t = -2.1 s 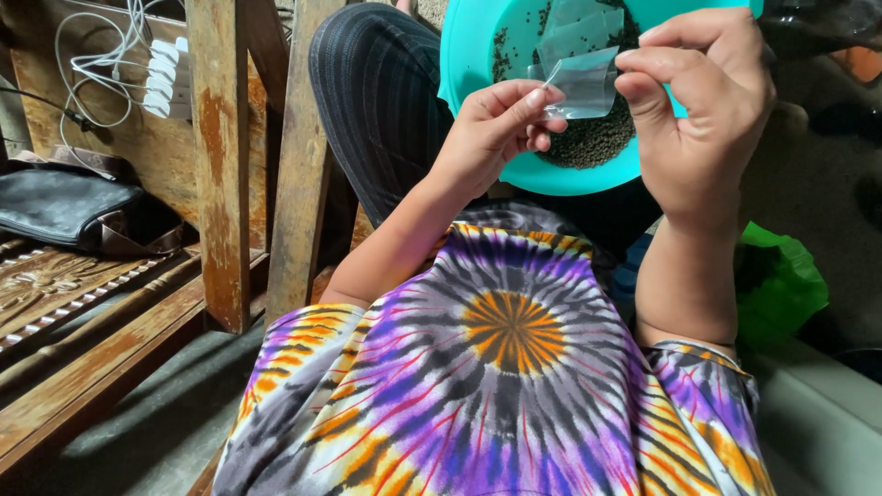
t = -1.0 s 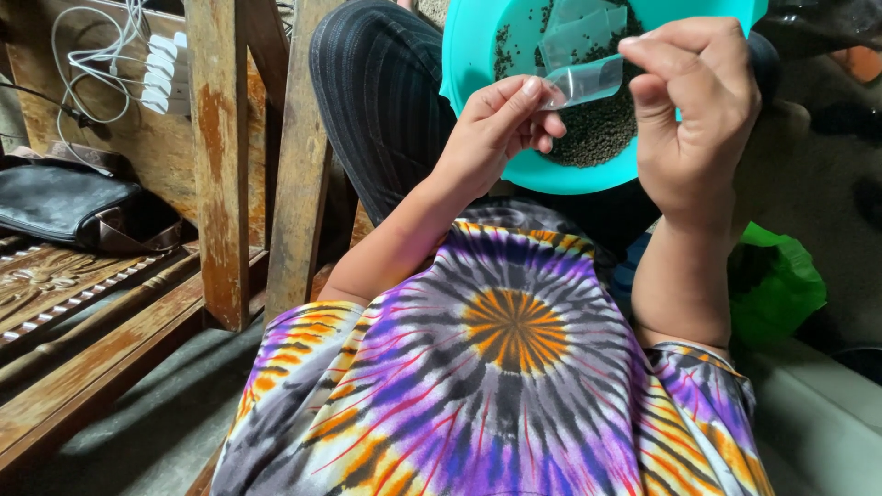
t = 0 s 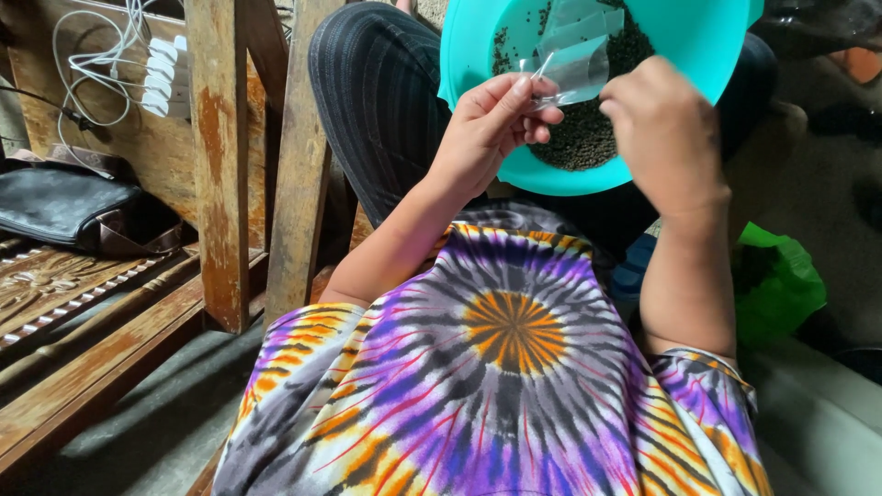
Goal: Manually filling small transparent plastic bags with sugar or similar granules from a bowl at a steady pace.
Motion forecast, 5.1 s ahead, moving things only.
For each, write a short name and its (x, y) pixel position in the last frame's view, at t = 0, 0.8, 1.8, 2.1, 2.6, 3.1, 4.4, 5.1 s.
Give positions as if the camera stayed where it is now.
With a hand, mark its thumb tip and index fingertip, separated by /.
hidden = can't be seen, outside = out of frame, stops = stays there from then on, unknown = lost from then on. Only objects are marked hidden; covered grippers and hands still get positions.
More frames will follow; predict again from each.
small clear plastic bag: (572, 77) (571, 74) (577, 76) (577, 74) (582, 68) (580, 70) (586, 70) (605, 61)
left hand: (526, 86)/(554, 92) (523, 82)/(551, 83) (536, 85)/(563, 84) (532, 83)/(559, 80) (532, 80)/(562, 79) (533, 81)/(561, 80) (583, 79)/(576, 82) (593, 80)/(598, 11)
right hand: (605, 101)/(607, 96) (554, 119)/(565, 123) (615, 59)/(609, 40) (617, 58)/(604, 46) (567, 131)/(559, 132) (644, 54)/(646, 52) (594, 71)/(602, 87) (603, 66)/(618, 88)

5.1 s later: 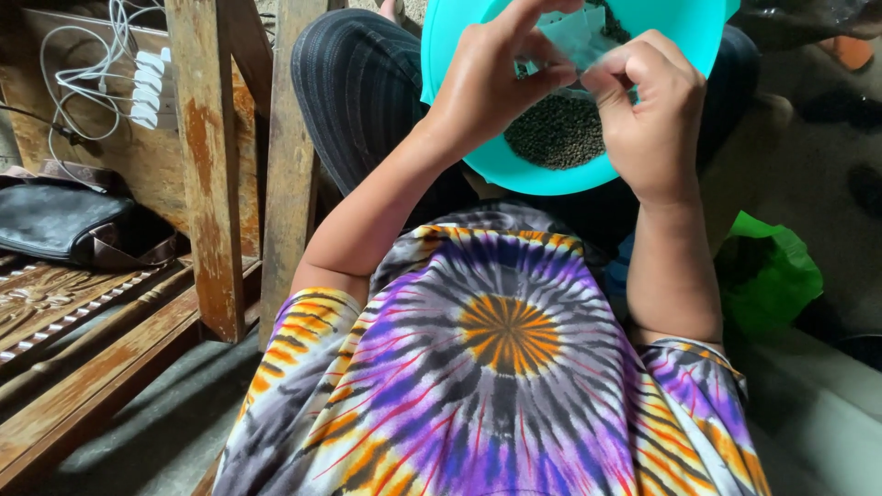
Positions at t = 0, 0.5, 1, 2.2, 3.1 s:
small clear plastic bag: (584, 58) (598, 41) (589, 43) (590, 76) (562, 92)
left hand: (574, 77)/(575, 8) (573, 76)/(576, 5) (556, 80)/(562, 10) (549, 94)/(562, 25) (542, 101)/(554, 31)
right hand: (583, 63)/(599, 85) (577, 83)/(580, 75) (558, 92)/(568, 84) (569, 94)/(563, 78) (585, 71)/(579, 69)

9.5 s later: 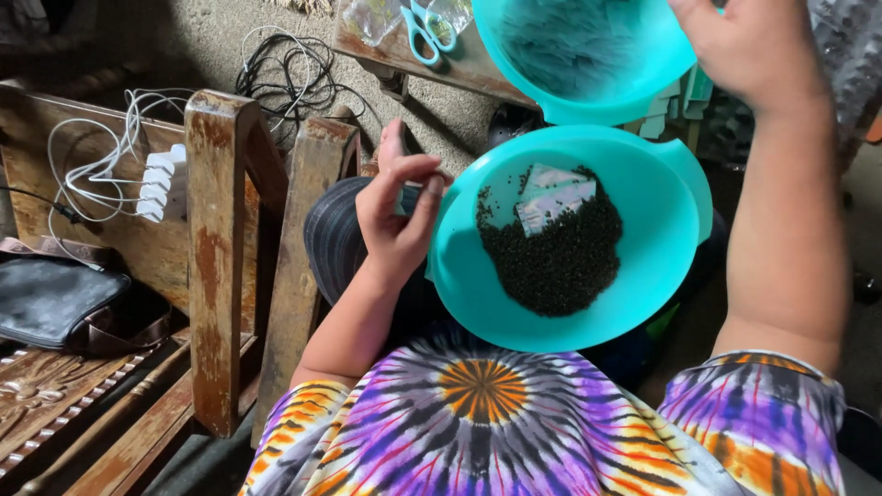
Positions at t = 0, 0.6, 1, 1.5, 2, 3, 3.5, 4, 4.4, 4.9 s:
small clear plastic bag: (557, 190) (557, 190) (557, 190) (556, 180) (559, 189) (553, 320) (559, 327) (542, 323) (554, 304) (561, 310)
left hand: (438, 170)/(441, 159) (442, 267)/(446, 256) (515, 315)/(524, 312) (477, 330)/(482, 321) (478, 324)/(482, 313) (543, 311)/(540, 304) (532, 308)/(534, 320) (518, 294)/(519, 321) (521, 294)/(536, 305) (531, 300)/(546, 307)

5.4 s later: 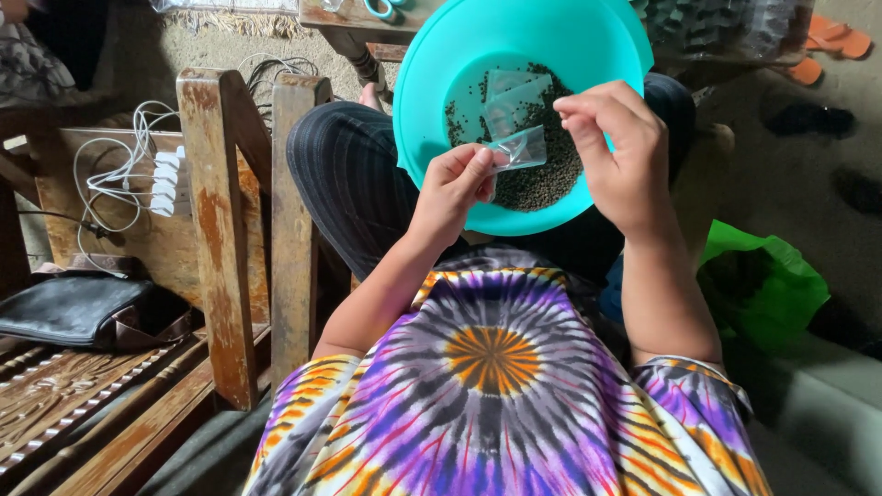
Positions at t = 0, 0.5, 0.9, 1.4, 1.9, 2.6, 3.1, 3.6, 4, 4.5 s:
small clear plastic bag: (517, 149) (504, 140) (506, 141) (507, 138) (516, 106) (522, 116) (504, 114) (504, 114) (515, 118) (499, 117)
left hand: (487, 151)/(508, 164) (475, 144)/(495, 154) (479, 144)/(497, 155) (478, 143)/(501, 154) (485, 113)/(503, 122) (493, 127)/(513, 138) (472, 121)/(495, 131) (473, 123)/(494, 132) (486, 131)/(505, 142) (468, 126)/(492, 133)
right hand: (565, 121)/(551, 109) (514, 173)/(517, 194) (544, 146)/(546, 150) (550, 114)/(541, 106) (519, 182)/(514, 187) (546, 108)/(548, 94) (503, 173)/(508, 175) (515, 172)/(519, 177) (538, 106)/(546, 106) (534, 133)/(531, 131)

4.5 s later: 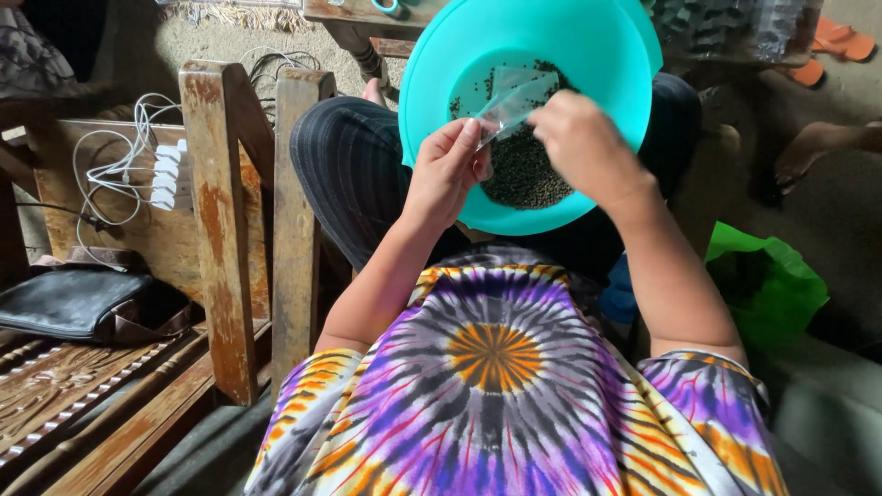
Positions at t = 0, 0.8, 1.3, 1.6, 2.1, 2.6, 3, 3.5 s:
small clear plastic bag: (507, 114) (520, 118) (522, 110) (525, 116) (540, 121) (535, 121) (527, 132) (525, 132)
left hand: (475, 123)/(499, 130) (489, 128)/(511, 135) (490, 123)/(505, 141) (495, 124)/(513, 125) (514, 134)/(531, 118) (535, 139)/(532, 138) (539, 144)/(528, 91) (533, 145)/(527, 77)
right hand: (540, 131)/(537, 128) (561, 112)/(563, 106) (546, 109)/(549, 96) (524, 137)/(536, 112) (565, 118)/(573, 132) (544, 139)/(558, 107) (545, 131)/(551, 144) (540, 134)/(547, 147)

